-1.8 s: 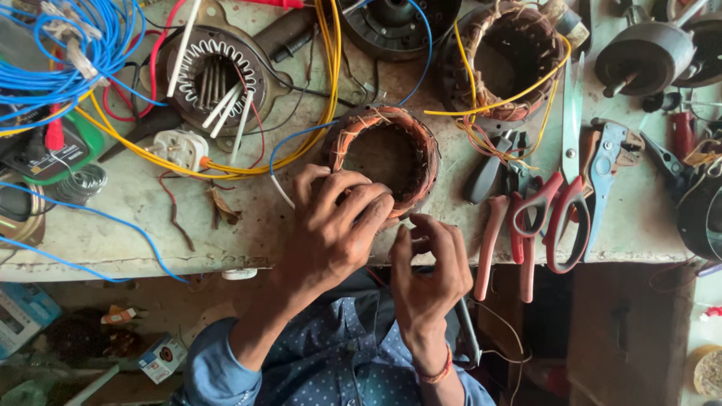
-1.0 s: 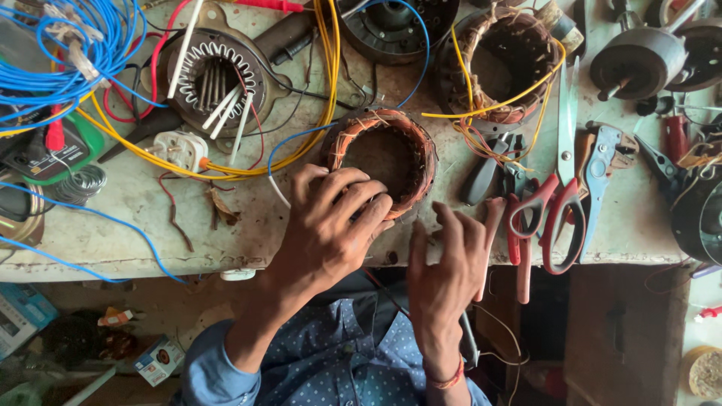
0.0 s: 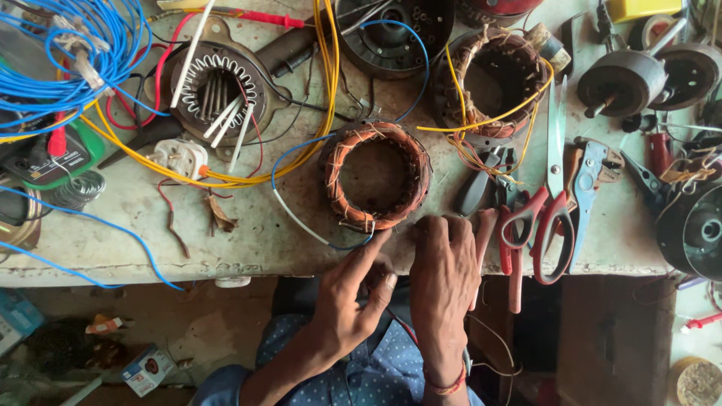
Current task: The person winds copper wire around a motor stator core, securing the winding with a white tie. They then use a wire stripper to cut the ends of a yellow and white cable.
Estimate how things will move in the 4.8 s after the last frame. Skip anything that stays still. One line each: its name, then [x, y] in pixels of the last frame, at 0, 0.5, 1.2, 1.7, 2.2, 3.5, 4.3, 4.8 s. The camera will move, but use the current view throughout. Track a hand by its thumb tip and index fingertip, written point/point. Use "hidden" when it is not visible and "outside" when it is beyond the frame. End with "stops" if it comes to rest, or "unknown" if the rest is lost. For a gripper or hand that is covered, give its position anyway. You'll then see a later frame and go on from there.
left hand: [389, 275]/[387, 226] [392, 280]/[390, 233] [397, 275]/[399, 258] [386, 262]/[382, 259] [403, 283]/[392, 225] [398, 290]/[395, 240] [402, 295]/[391, 228] [402, 294]/[389, 227]
right hand: [428, 237]/[426, 226] [424, 248]/[424, 229] [411, 270]/[410, 258] [399, 267]/[401, 258] [415, 235]/[418, 220] [413, 239]/[410, 231] [411, 234]/[409, 229] [411, 233]/[409, 228]

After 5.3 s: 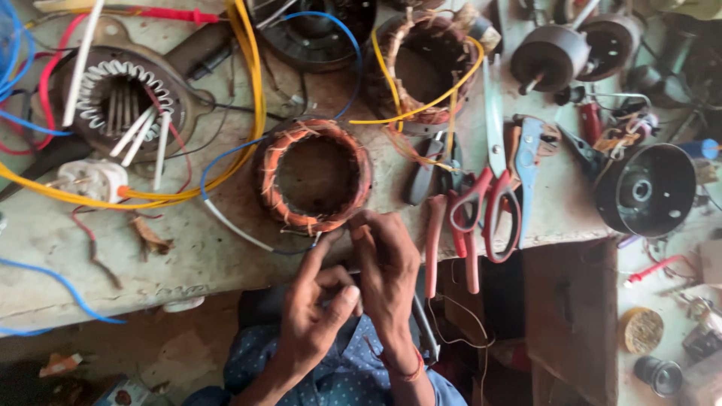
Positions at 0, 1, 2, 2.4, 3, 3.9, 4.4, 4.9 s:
left hand: [352, 292]/[338, 231] [360, 292]/[341, 228] [357, 289]/[344, 231] [361, 290]/[339, 227] [358, 293]/[348, 241] [357, 298]/[339, 227] [342, 291]/[338, 264] [316, 260]/[319, 239]
right hand: [359, 231]/[357, 222] [365, 227]/[364, 225] [363, 231]/[358, 224] [365, 227]/[363, 225] [363, 235]/[357, 232] [360, 228]/[358, 221] [395, 221]/[394, 207] [373, 241]/[378, 225]

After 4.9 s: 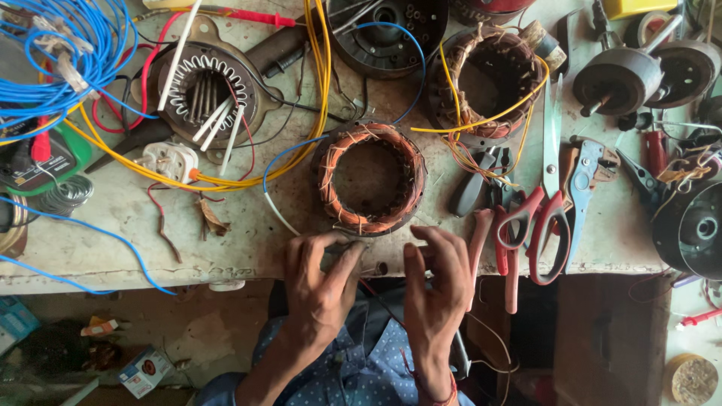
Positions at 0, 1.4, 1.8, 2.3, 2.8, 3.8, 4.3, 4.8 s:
left hand: [355, 259]/[360, 238] [364, 263]/[374, 250] [381, 263]/[381, 251] [373, 251]/[376, 233] [368, 254]/[382, 228] [371, 255]/[380, 232] stops
right hand: [412, 248]/[418, 232] [406, 257]/[403, 253] [397, 258]/[402, 261] [419, 243]/[415, 238] [402, 240]/[413, 226] [401, 232]/[409, 225] [412, 235]/[413, 224] [406, 233]/[414, 228]

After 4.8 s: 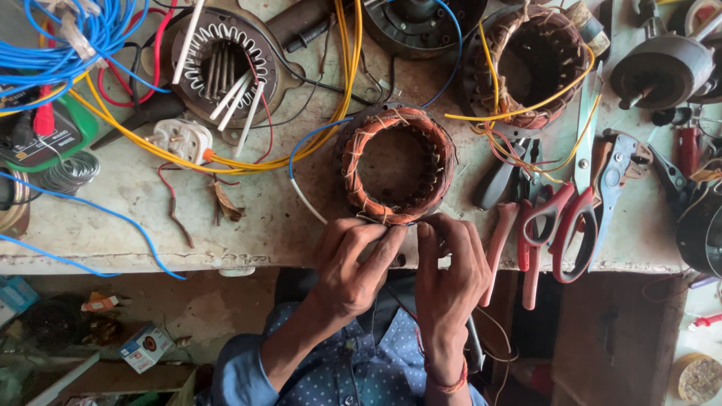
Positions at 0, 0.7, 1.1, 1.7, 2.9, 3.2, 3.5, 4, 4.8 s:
right hand: [424, 224]/[433, 220] [430, 226]/[437, 221] [424, 229]/[427, 217] [428, 219]/[432, 222] [426, 219]/[434, 213] [433, 216]/[433, 223] [441, 227]/[426, 238] [429, 223]/[434, 216] [445, 226]/[436, 223]

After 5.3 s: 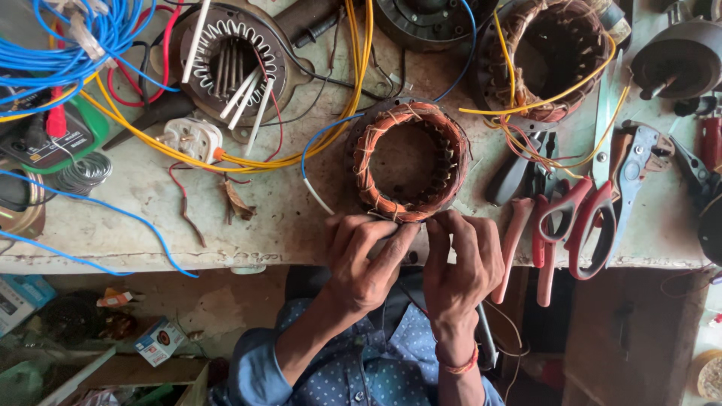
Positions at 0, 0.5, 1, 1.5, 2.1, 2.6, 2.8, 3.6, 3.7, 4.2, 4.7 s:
right hand: [436, 220]/[445, 213] [444, 214]/[434, 224] [437, 222]/[445, 218] [444, 224]/[429, 236] [434, 224]/[441, 223] [426, 233]/[420, 230] [431, 234]/[428, 227] [428, 220]/[437, 220] [430, 219]/[439, 217] [429, 225]/[435, 218] [432, 225]/[436, 214]

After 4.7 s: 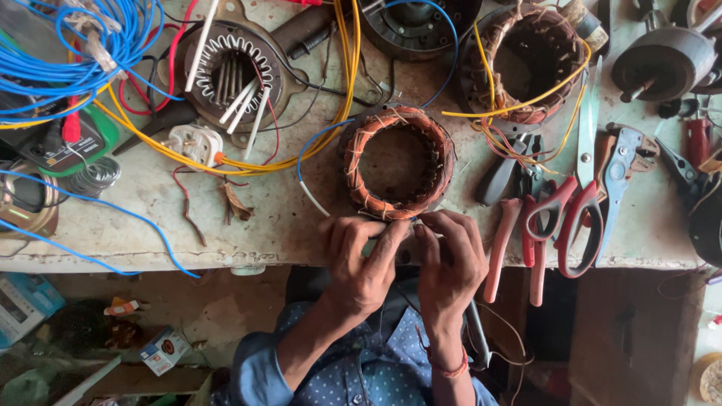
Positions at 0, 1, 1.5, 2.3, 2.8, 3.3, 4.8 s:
blue lead wire: [301, 153] [304, 159] [303, 159] [302, 159] [300, 153] [301, 155] [289, 165]
white insulating sleeve: [314, 201] [316, 204] [315, 203] [313, 201] [309, 192] [307, 190] [306, 219]
left hand: [395, 234]/[406, 212] [406, 230]/[405, 209] [404, 229]/[404, 210] [406, 231]/[404, 214] [346, 244]/[359, 223] [336, 238]/[352, 225] [373, 236]/[371, 221]
right hand: [426, 227]/[429, 216] [421, 225]/[426, 214] [416, 224]/[421, 216] [416, 226]/[421, 216] [413, 223]/[418, 215] stops

